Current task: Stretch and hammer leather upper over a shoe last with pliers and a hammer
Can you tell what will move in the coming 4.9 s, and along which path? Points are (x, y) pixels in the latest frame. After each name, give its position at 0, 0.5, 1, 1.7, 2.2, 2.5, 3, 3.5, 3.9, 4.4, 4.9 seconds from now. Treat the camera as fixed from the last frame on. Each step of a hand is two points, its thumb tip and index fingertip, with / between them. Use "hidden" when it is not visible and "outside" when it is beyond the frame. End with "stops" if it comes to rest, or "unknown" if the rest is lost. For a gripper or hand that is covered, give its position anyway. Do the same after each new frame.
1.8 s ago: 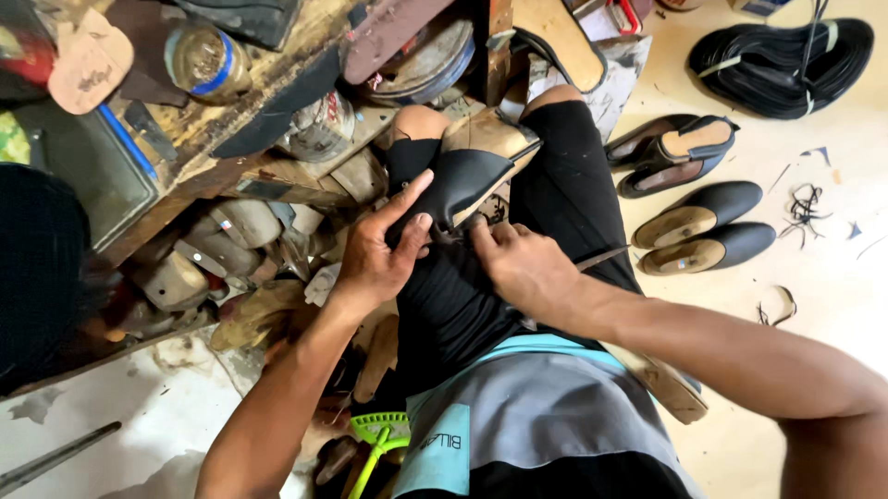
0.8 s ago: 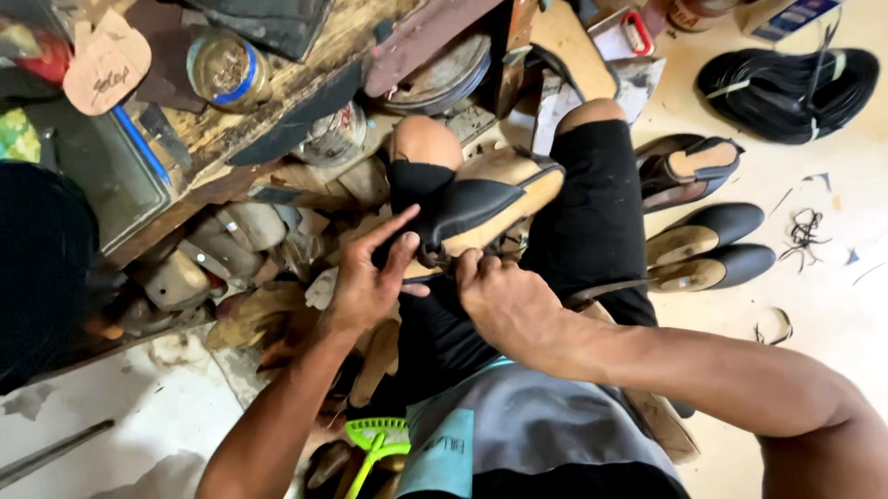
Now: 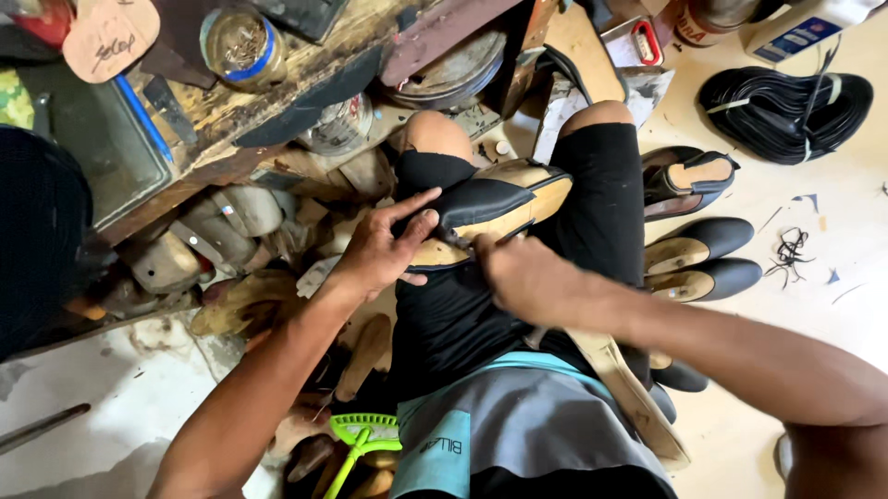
shoe last with black leather upper: (486, 212) (508, 205) (518, 203) (519, 202) (488, 213) (467, 209) (455, 221) (463, 219) (460, 226) (456, 221) (447, 225)
metal lasting pliers: (469, 247) (485, 247) (490, 254) (496, 257) (554, 183) hidden hidden hidden outside stops
cobbler's hammer with wooden handle: (610, 366) (610, 366) (610, 366) (610, 366) (610, 366) (610, 366) (598, 358) (608, 278) (510, 257) (483, 267) (455, 273)
left hand: (439, 213)/(441, 186) (457, 217)/(463, 189) (467, 213)/(474, 187) (476, 209)/(476, 187) (455, 197)/(460, 180) (424, 219)/(432, 188) (420, 230)/(426, 195) (433, 242)/(431, 198) (424, 248)/(419, 200) (417, 256)/(393, 210) (405, 245)/(388, 214)
right hand: (502, 269)/(495, 246) (512, 266)/(509, 261) (512, 278)/(512, 261) (500, 274)/(508, 272) (554, 232)/(562, 216) unknown

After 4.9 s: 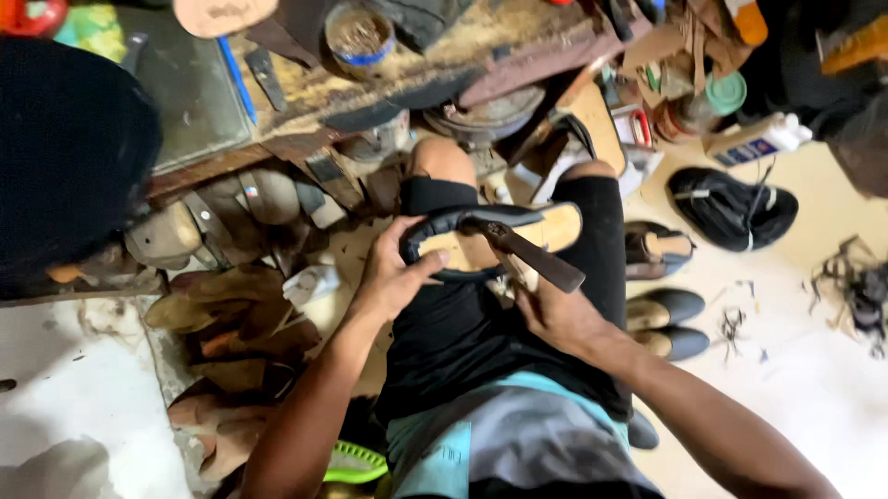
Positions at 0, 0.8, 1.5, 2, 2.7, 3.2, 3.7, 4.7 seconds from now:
shoe last with black leather upper: (486, 238) (488, 240) (485, 248) (501, 235) (485, 219) (494, 248) (512, 228) (523, 222)
cobbler's hammer with wooden handle: (522, 269) (598, 257) (551, 245) (603, 262) (631, 260) (618, 276) (569, 281) (689, 253)
left hand: (446, 250)/(430, 219) (457, 252)/(434, 224) (455, 258)/(433, 220) (456, 259)/(438, 222) (460, 244)/(447, 196) (483, 264)/(473, 230) (469, 259)/(461, 225) (530, 255)/(512, 219)
right hand: (521, 278)/(531, 262) (513, 278)/(515, 258) (538, 276)/(541, 265) (542, 285)/(550, 273) (606, 292)/(603, 278) (580, 304)/(586, 259) (562, 299)/(573, 262) (633, 301)/(643, 271)

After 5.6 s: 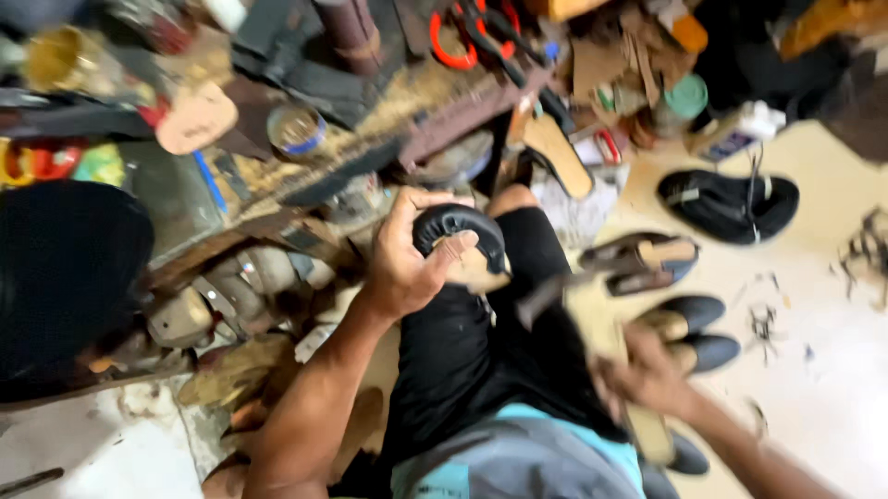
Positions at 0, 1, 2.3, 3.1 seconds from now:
shoe last with black leather upper: (461, 245) (481, 280) (486, 289) (489, 291)
cobbler's hammer with wooden handle: (605, 333) (579, 389) stops
left hand: (471, 236)/(452, 202) (488, 246)/(475, 204) (485, 252)/(487, 220) (489, 248)/(490, 216)
right hand: (594, 361)/(594, 360) (493, 239)/(497, 213) (493, 247)/(498, 244) (504, 240)/(513, 244)

